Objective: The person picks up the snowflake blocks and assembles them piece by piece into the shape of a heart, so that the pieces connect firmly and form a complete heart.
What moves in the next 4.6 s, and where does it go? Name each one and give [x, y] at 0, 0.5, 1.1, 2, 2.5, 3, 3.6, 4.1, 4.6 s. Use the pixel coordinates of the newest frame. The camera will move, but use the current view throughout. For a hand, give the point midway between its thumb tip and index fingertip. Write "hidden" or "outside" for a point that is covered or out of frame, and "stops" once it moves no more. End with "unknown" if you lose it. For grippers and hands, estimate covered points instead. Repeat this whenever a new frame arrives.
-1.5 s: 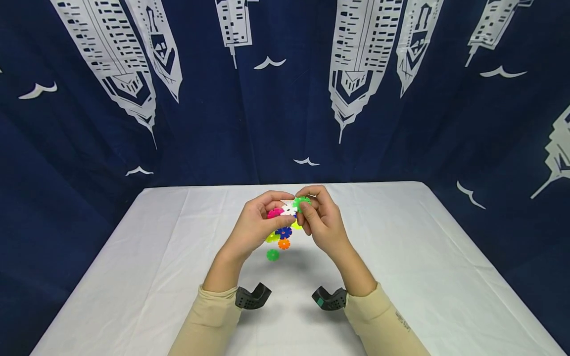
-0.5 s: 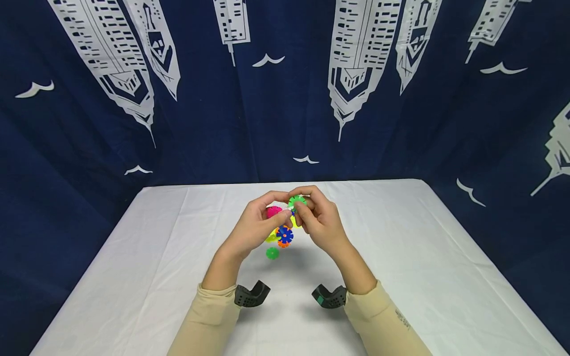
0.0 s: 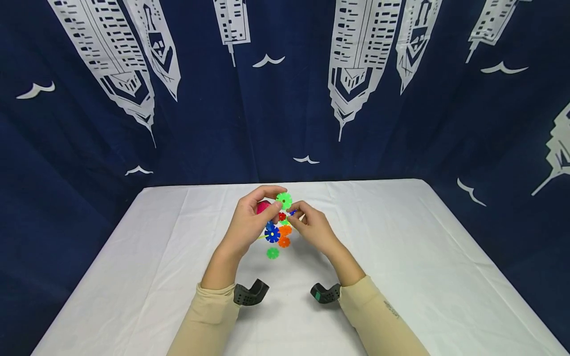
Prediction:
orange snowflake block: [284, 241] [284, 241] [284, 242] [297, 210] [305, 196] [300, 201] stops
left hand: [289, 198] [291, 200] [292, 203] [294, 205] [295, 206] stops
right hand: [295, 214] [290, 240] [291, 244] [299, 214] [309, 195] [305, 199] [302, 201] stops

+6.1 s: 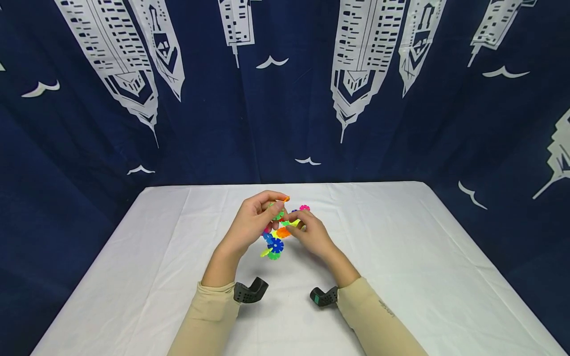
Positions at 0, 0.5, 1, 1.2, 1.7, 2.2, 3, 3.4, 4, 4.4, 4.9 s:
orange snowflake block: [283, 200] [282, 197] [283, 198] [283, 198] [283, 199] [285, 199] [288, 204] [292, 209] stops
orange snowflake block: [281, 233] [281, 233] [286, 237] [288, 239] [289, 230] [296, 212] [304, 199] [305, 202] [302, 204] stops
left hand: [293, 202] [291, 201] [291, 201] [292, 202] [292, 203] [293, 202] [297, 206] [302, 210] stops
right hand: [292, 224] [289, 232] [290, 238] [291, 240] [294, 231] [299, 212] [310, 194] [312, 197] [309, 199] stops

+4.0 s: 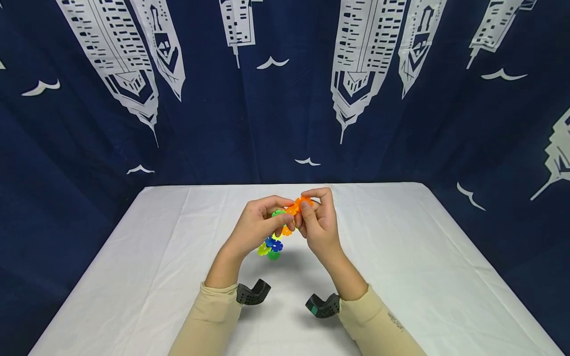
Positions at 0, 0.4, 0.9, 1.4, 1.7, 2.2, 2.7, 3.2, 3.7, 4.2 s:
orange snowflake block: [292, 210] [293, 209] [293, 210] [284, 206] [282, 206] [277, 205] [273, 203] [273, 207] stops
orange snowflake block: [303, 204] [302, 203] [301, 204] [291, 201] [284, 197] [280, 192] [279, 193] [281, 200] stops
green snowflake block: [274, 255] [274, 255] [274, 255] [274, 255] [274, 255] [274, 255] [273, 258] [278, 252] [280, 243] [291, 219]
left hand: [301, 213] [302, 215] [304, 214] [297, 207] [292, 201] [285, 191] [283, 193] [290, 200] stops
right hand: [308, 199] [307, 200] [306, 200] [305, 195] [293, 209] [282, 239] [281, 255] [282, 253] [286, 241] [292, 218]

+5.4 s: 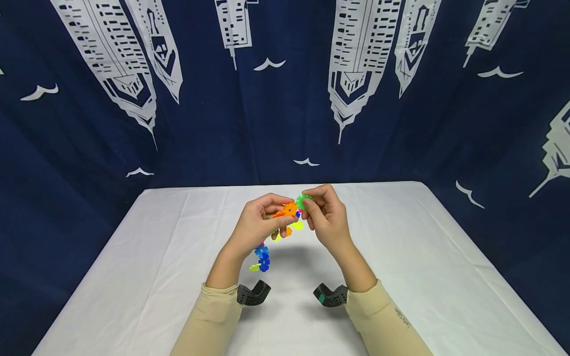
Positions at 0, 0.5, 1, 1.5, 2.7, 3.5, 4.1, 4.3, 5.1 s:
orange snowflake block: [290, 210] [289, 211] [289, 212] [292, 212] [277, 202] [279, 204] stops
green snowflake block: [303, 201] [299, 203] [296, 204] [298, 203] [282, 191] [283, 192] [284, 193] [285, 193] [288, 195]
left hand: [300, 212] [300, 213] [299, 215] [303, 213] [289, 201] [292, 203] stops
right hand: [310, 198] [306, 200] [304, 203] [305, 200] [304, 215] [301, 225] [304, 230] [304, 229] [305, 221]

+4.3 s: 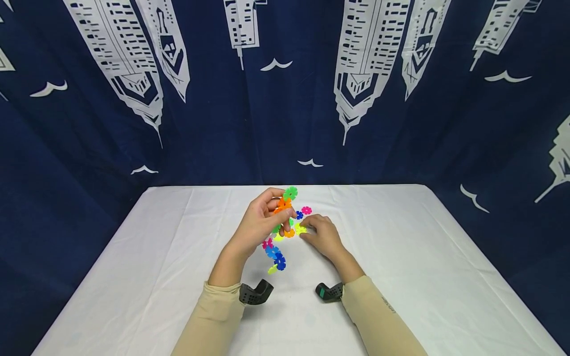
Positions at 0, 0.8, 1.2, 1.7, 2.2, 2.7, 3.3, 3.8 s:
green snowflake block: [291, 193] [293, 195] [293, 198] [296, 201] [299, 204] [300, 208] stops
yellow snowflake block: [301, 228] [303, 224] [311, 206] [314, 199] [315, 197] [309, 200] stops
left hand: [297, 203] [300, 205] [298, 208] [303, 204] [305, 209] stops
right hand: [307, 230] [308, 221] [317, 201] [321, 194] [319, 194] [315, 197] stops

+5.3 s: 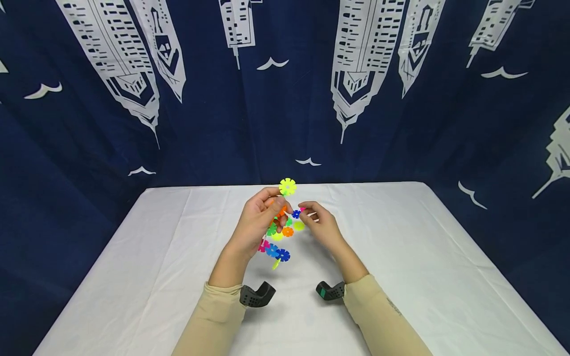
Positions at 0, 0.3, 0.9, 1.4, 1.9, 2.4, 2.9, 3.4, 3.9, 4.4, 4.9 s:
multicolored snowflake block chain: [272, 230] [269, 228] [269, 228] [269, 229] [271, 229] [270, 228] [269, 229] [273, 230] [271, 239] [274, 243] [273, 243]
green snowflake block: [272, 229] [269, 227] [269, 227] [269, 229] [271, 229] [269, 228] [269, 228] [273, 230] [269, 242] stops
orange snowflake block: [277, 219] [273, 216] [273, 216] [274, 216] [274, 216] [274, 216] [272, 216] [273, 219] [278, 228] [283, 236] [283, 233]
orange snowflake block: [282, 211] [279, 208] [278, 209] [278, 210] [280, 210] [278, 209] [276, 208] [276, 210] [279, 224] hidden hidden
green snowflake block: [284, 197] [280, 194] [280, 195] [281, 196] [282, 197] [281, 196] [278, 196] [277, 199] [277, 206] [289, 213] [288, 213]
yellow snowflake block: [288, 187] [282, 183] [281, 185] [283, 185] [284, 187] [282, 186] [279, 185] [279, 186] [285, 196] [298, 206] [298, 208]
orange snowflake block: [288, 231] [288, 231] [288, 231] [283, 234] [286, 237] [289, 237] [294, 228] [304, 203] [312, 196] [316, 195] [310, 202]
left hand: [292, 197] [288, 194] [287, 195] [288, 194] [289, 196] [288, 195] [286, 196] [287, 193] [296, 201] [308, 210] [310, 212]
right hand: [305, 211] [299, 225] [295, 234] [290, 235] [290, 240] [292, 239] [296, 230] [302, 206] [311, 192] [315, 193] [312, 197]

